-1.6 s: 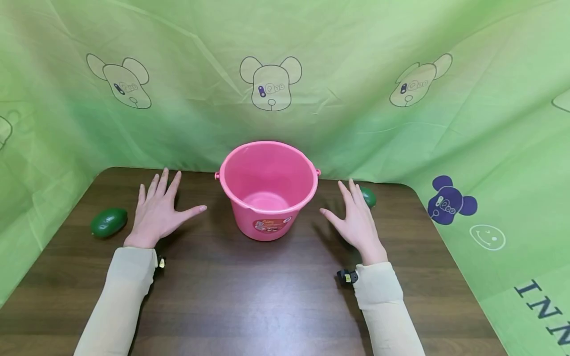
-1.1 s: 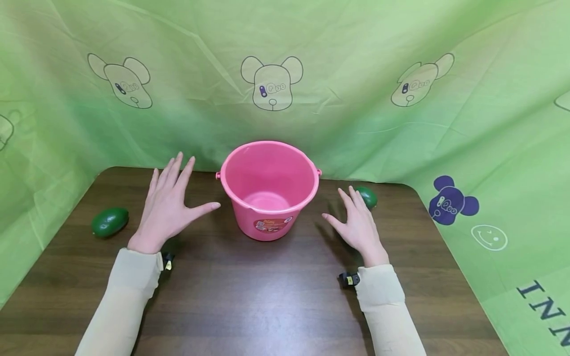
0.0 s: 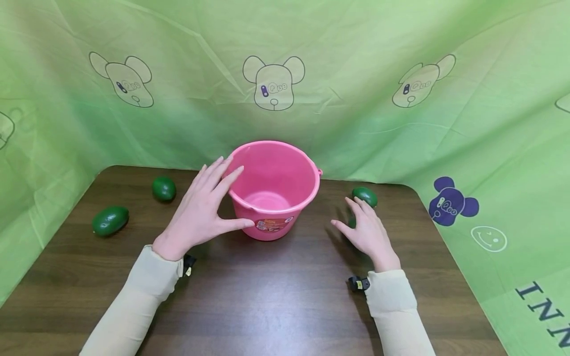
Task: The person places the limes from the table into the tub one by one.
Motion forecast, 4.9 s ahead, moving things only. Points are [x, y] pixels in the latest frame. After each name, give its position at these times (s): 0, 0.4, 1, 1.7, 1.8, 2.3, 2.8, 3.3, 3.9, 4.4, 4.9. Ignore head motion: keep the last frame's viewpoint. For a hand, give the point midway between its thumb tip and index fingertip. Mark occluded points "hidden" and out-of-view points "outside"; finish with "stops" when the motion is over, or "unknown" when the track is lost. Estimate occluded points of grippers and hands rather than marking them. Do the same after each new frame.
pink plastic bucket: [270, 190] [270, 190] [270, 190] [270, 191] [269, 192] [265, 197] [266, 211] [268, 223] [272, 238] stops
left hand: [262, 196] [267, 201] [262, 207] [259, 210] [259, 211] [254, 216] [250, 227] [245, 243] [242, 262] [246, 258] [251, 228]
right hand: [355, 208] [361, 211] [365, 218] stops

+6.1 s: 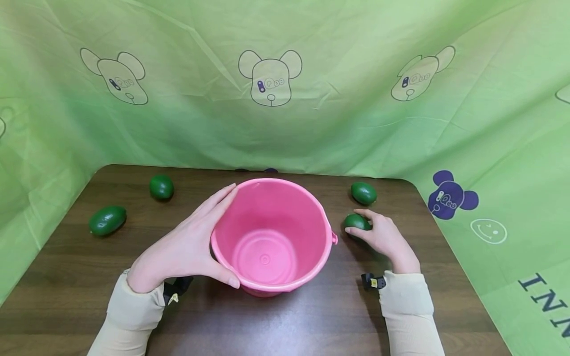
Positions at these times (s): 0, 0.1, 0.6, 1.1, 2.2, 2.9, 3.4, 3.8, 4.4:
green lime: [357, 224] [357, 225] [357, 222] [357, 218] [360, 209] [363, 206] [364, 204] stops
right hand: [366, 218] [366, 218] [366, 216] [366, 212] [368, 203] [372, 200] stops

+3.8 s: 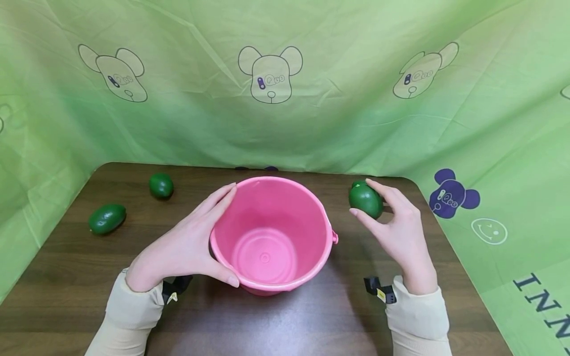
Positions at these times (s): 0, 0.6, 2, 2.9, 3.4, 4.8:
green lime: [365, 201] [366, 199] [352, 193] [353, 195] [353, 200] [309, 211]
right hand: [374, 196] [374, 197] [361, 194] [368, 195] [364, 199] [320, 215]

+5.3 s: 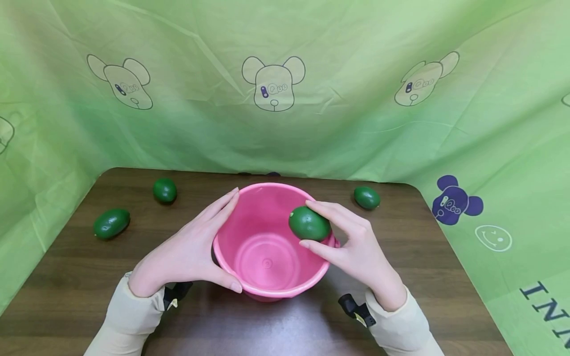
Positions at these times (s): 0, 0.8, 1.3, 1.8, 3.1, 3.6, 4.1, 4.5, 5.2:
green lime: [309, 224] [272, 267] stops
right hand: [318, 225] [321, 225] [323, 222] [329, 216] [366, 193] [375, 190] [379, 188] [382, 185] [386, 184]

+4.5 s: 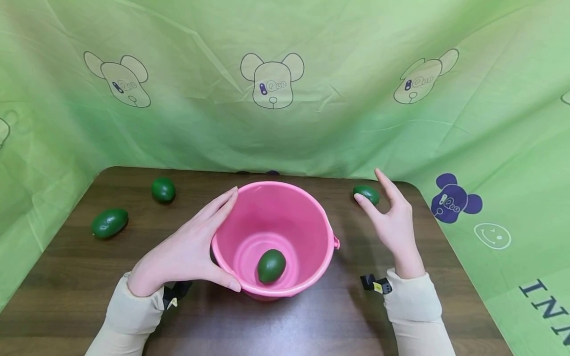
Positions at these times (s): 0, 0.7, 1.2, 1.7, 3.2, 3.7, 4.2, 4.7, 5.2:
right hand: [382, 183] [385, 182] [388, 182] [394, 180] [389, 187] [387, 189] [383, 191] stops

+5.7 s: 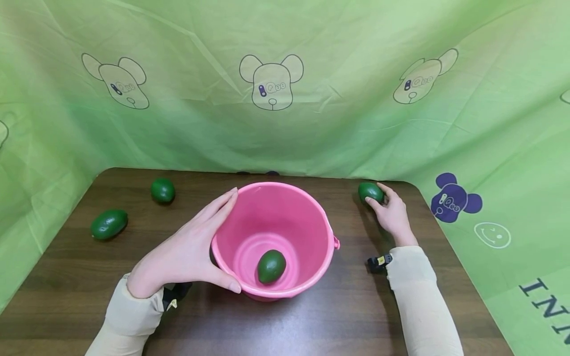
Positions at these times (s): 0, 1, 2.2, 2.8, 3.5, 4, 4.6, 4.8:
green lime: [371, 194] [369, 193] [364, 187] [361, 185] [358, 183] [355, 180] [353, 178] [352, 177]
right hand: [388, 189] [385, 189] [380, 184] [377, 182] [375, 181] [372, 178] [369, 176] [368, 176]

